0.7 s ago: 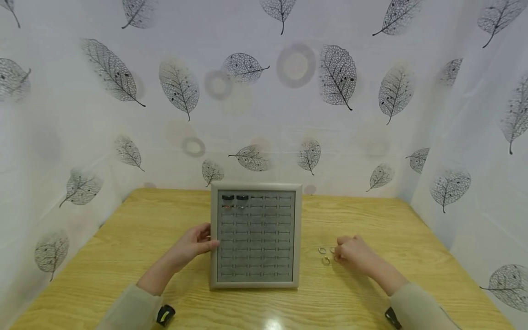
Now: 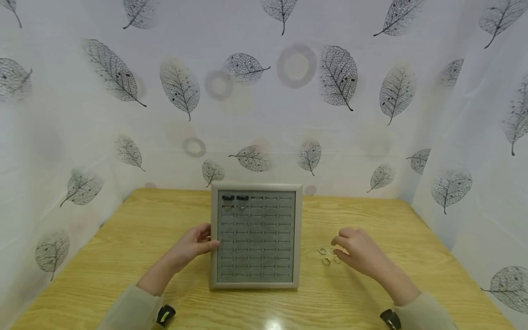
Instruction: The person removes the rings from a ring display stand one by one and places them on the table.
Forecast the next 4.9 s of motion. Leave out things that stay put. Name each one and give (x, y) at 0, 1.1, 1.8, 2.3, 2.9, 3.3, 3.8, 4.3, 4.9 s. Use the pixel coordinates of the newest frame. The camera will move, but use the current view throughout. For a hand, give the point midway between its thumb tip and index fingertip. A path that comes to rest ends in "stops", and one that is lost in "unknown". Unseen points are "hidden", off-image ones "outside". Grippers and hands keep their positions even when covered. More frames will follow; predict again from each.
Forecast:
black band ring: (243, 197) (243, 197) (243, 197) (243, 197) (243, 198) (243, 199) (246, 198) (264, 204) (296, 224)
right hand: (333, 250) (282, 222) (254, 206) (245, 200) (245, 201) (246, 201) (247, 201) (265, 208) (298, 228)

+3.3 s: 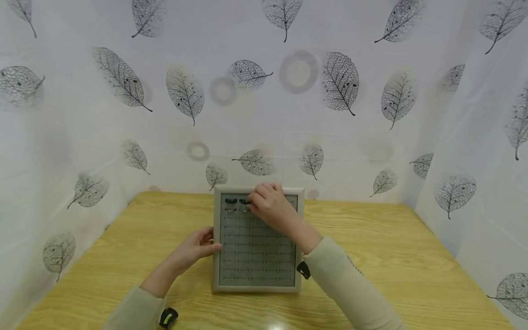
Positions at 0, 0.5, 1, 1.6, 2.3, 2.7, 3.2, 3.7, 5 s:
black band ring: (245, 202) (248, 201) (266, 206) (298, 226) (322, 253) (327, 266) (331, 273) (331, 275) (332, 278)
right hand: (248, 204) (250, 203) (267, 210) (300, 230) (324, 256) (328, 268) (333, 276) (334, 281) (318, 246)

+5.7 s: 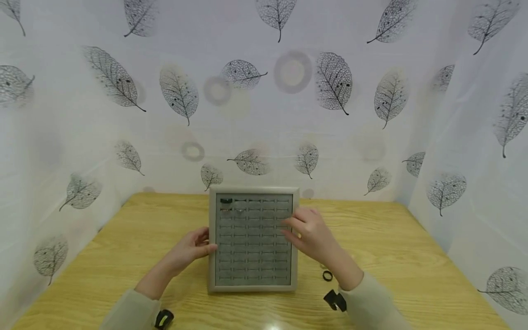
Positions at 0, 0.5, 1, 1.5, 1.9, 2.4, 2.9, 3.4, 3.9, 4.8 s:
silver gemstone ring: (240, 211) (240, 211) (240, 211) (240, 211) (240, 210) (239, 210) (242, 212) (261, 221) (290, 235) (330, 259)
right hand: (282, 229) (258, 221) (242, 214) (238, 211) (238, 212) (238, 213) (244, 215) (264, 225) (292, 237) (328, 261)

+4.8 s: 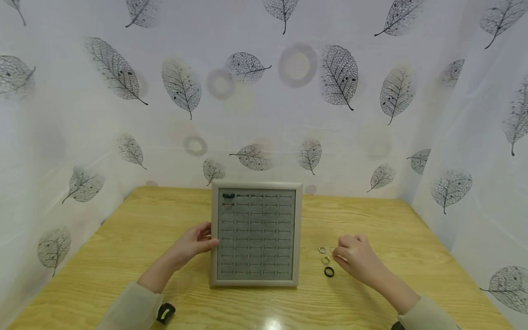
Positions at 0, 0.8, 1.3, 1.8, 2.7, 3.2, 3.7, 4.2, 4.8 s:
silver gemstone ring: (332, 256) (339, 268) (340, 271) (340, 272) hidden hidden hidden hidden hidden
right hand: (331, 258) (338, 273) (339, 276) (340, 272) (304, 243) (281, 227) (256, 212) (235, 203) (227, 198)

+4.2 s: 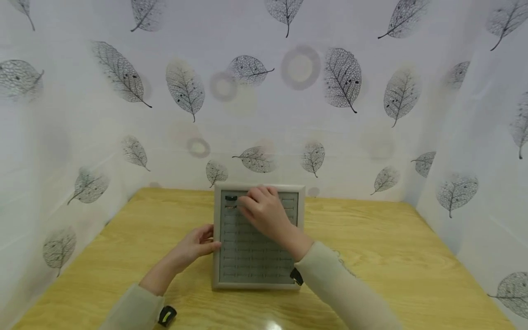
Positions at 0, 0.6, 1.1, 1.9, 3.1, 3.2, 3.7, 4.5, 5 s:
dark band ring: (231, 198) (230, 198) (229, 198) (230, 198) (289, 229) (296, 233) (322, 243) (332, 274) (332, 284)
right hand: (238, 205) (230, 200) (230, 199) (231, 200) (289, 234) (296, 238) (323, 250) (333, 280) (335, 288)

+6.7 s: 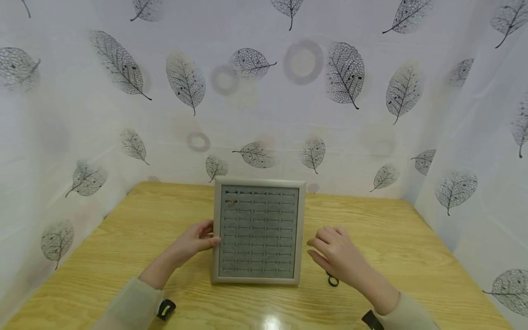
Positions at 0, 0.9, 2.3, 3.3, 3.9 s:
rose gold ring: (232, 202) (232, 202) (230, 202) (256, 219) (299, 241)
right hand: (307, 250) (258, 223) (229, 203) (257, 219) (301, 245)

